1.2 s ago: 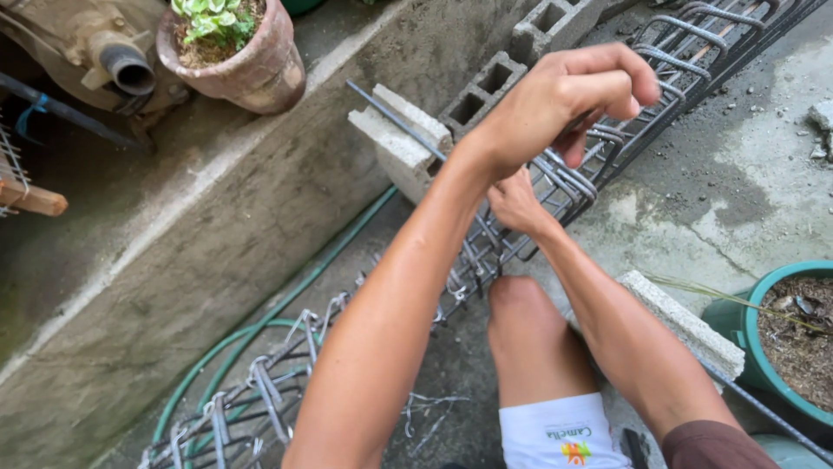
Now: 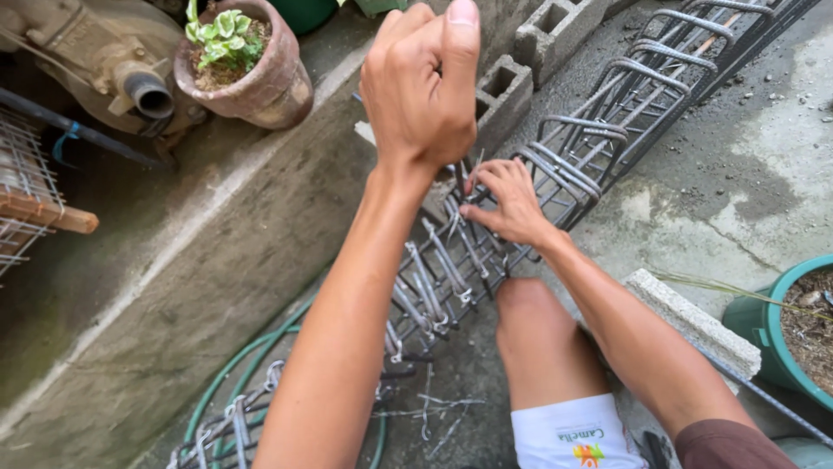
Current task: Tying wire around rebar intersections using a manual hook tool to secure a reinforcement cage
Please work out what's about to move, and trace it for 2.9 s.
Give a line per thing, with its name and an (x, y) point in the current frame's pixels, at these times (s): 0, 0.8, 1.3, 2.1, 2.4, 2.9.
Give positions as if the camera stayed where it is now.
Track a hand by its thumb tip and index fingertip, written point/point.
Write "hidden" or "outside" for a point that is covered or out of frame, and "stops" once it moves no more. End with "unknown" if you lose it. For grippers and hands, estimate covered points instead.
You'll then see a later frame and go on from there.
metal rebar tying hook tool: (459, 167) (448, 160) (450, 169) (427, 153) (433, 168) (457, 195)
left hand: (458, 7)/(440, 84) (453, 10)/(448, 62) (530, 92)/(462, 62) (474, 56)/(376, 67) (471, 132)/(390, 94) (510, 166)/(491, 208)
right hand: (461, 211)/(468, 190) (452, 201)/(471, 195) (452, 201)/(471, 196) (453, 203)/(465, 191) (454, 203)/(468, 196) (462, 194)/(478, 201)

